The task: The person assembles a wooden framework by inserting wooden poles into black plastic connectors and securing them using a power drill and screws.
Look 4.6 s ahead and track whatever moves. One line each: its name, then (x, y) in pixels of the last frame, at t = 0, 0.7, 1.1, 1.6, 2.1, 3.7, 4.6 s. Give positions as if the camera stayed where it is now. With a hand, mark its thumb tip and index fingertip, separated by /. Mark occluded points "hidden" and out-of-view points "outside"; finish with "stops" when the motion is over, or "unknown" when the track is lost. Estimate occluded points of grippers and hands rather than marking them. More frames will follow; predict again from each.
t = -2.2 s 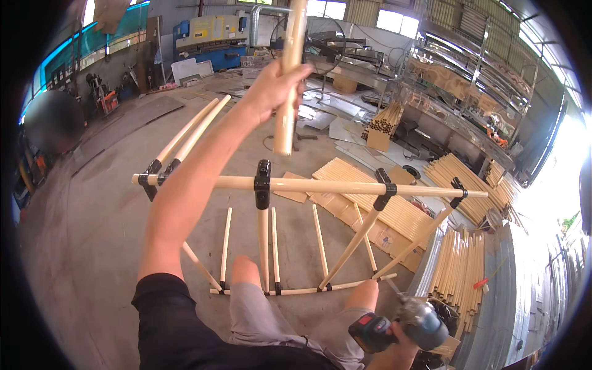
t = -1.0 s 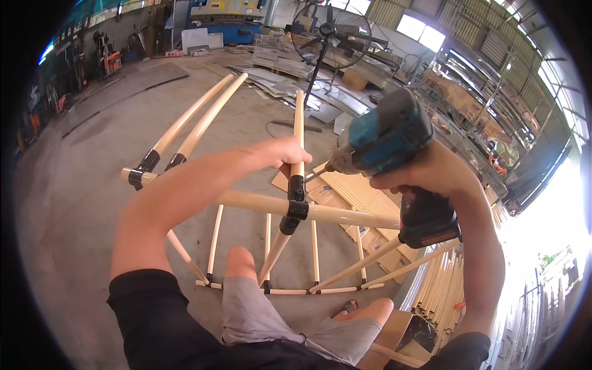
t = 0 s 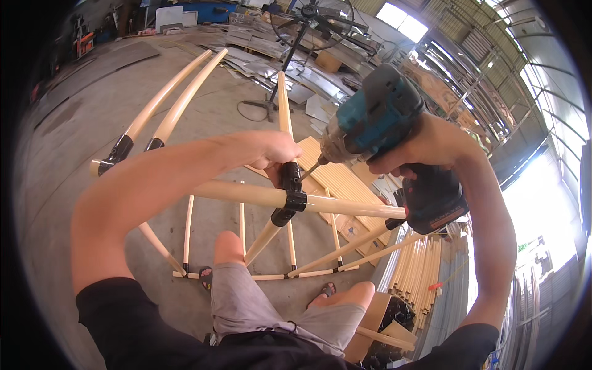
teal and black cordless drill: (393, 139) (389, 132) (383, 130) (372, 120) (373, 120) (470, 329) (387, 351)
light wooden pole: (285, 120) (284, 122) (286, 122) (284, 119) (283, 119) (272, 111) (272, 111)
left hand: (298, 153)/(293, 164) (302, 152)/(295, 165) (300, 157)/(296, 166) (297, 158)/(296, 165) (294, 158)/(293, 163) (398, 264)/(407, 239) (367, 324)/(351, 331)
right hand: (381, 171)/(383, 160) (381, 168)/(382, 154) (379, 160)/(384, 155) (373, 154)/(369, 142) (372, 156)/(371, 146) (457, 324)/(462, 321) (382, 345)/(384, 346)

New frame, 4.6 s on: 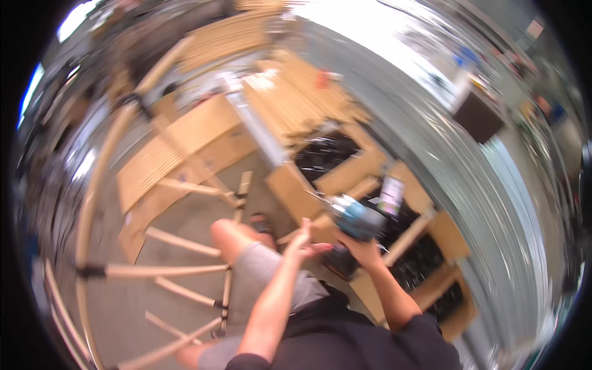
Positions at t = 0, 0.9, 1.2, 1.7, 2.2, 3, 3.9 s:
teal and black cordless drill: (352, 229) (358, 206) (294, 209) (192, 178) (58, 180) (44, 194) (32, 193)
light wooden pole: (319, 222) (70, 242) (28, 189) (46, 208) (57, 208) (71, 209) (62, 224)
right hand: (338, 235)/(343, 227) (347, 202)/(347, 181) (277, 228)/(269, 197) (184, 215)/(169, 180) (70, 218)/(64, 188) (54, 218)/(53, 199) (47, 212)/(46, 198)

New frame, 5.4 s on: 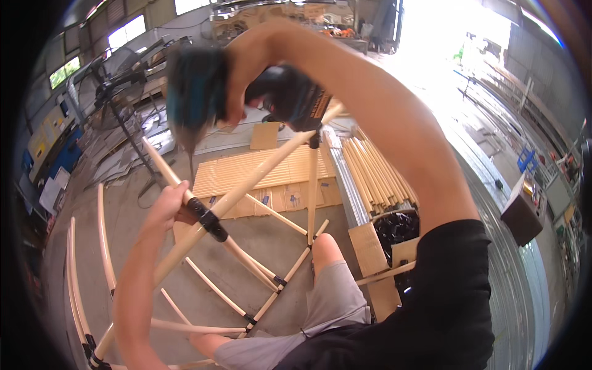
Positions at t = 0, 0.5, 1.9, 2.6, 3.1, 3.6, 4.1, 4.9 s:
teal and black cordless drill: (231, 91) (445, 234) (428, 239) (398, 196) (381, 143) (351, 98) (342, 84) (329, 77)
light wooden pole: (386, 274) (386, 274) (364, 207) (226, 93) (233, 95) (241, 105) (246, 114) (251, 112)
left hand: (187, 184)/(193, 199) (346, 259)/(345, 243) (335, 235)/(356, 237) (253, 94)/(250, 99) (265, 103)/(263, 108) (275, 109)/(276, 115) (280, 116)/(280, 123) (285, 117)/(283, 122)
right hand: (236, 126)/(233, 119) (435, 231)/(438, 226) (421, 234)/(423, 228) (386, 197)/(388, 186) (369, 149)/(369, 137) (343, 109)/(342, 99) (339, 99)/(339, 93) (334, 94)/(336, 90)

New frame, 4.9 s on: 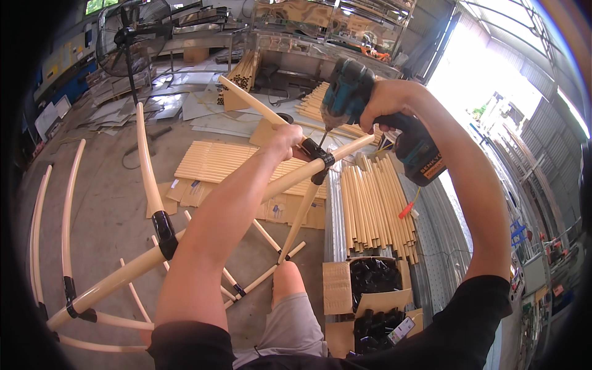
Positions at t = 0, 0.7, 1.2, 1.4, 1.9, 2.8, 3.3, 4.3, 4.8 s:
teal and black cordless drill: (370, 109) (363, 105) (365, 106) (368, 105) (365, 99) (425, 144) (340, 283) (306, 296) (303, 303)
light wooden pole: (264, 111) (258, 108) (259, 108) (256, 106) (255, 107) (251, 108) (249, 102) (262, 102) (262, 102)
left hand: (299, 128)/(294, 133) (294, 127)/(279, 126) (294, 129)/(267, 125) (291, 129)/(264, 125) (289, 127)/(273, 126) (294, 124)/(297, 133) (304, 123)/(277, 128) (157, 257)/(143, 221) (141, 229)/(132, 237)
right hand: (368, 131)/(372, 127) (362, 125)/(363, 119) (363, 127)/(362, 118) (362, 127)/(363, 118) (353, 121)/(357, 116) (419, 124)/(417, 113) (333, 285)/(338, 276) (301, 314)/(304, 314) (309, 248)/(309, 246)

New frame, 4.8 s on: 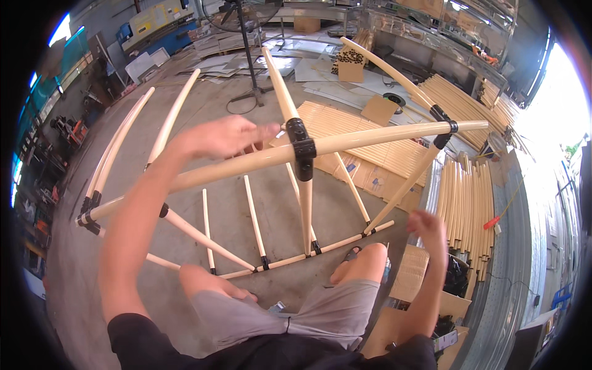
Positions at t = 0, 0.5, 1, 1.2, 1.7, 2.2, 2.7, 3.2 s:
pole framework with black connectors: (268, 203) (268, 203) (255, 225) (257, 235) (224, 160) (223, 171) (248, 188) (255, 194)
light wooden pole: (279, 85) (279, 85) (286, 82) (289, 85) (249, 57) (233, 105) (233, 149) (237, 187)
left hand: (275, 132)/(252, 146) (221, 255)/(214, 243) (241, 247)/(238, 250) (235, 248)/(236, 252) (189, 170)/(189, 170) (224, 206)/(226, 209) (252, 243)/(248, 244) (266, 251)/(261, 257)
right hand: (413, 216)/(412, 215) (303, 88)/(322, 85) (282, 86)/(289, 89) (286, 87)/(292, 87) (245, 66)/(249, 65) (229, 137)/(232, 135) (225, 198)/(231, 196) (231, 233)/(238, 227)

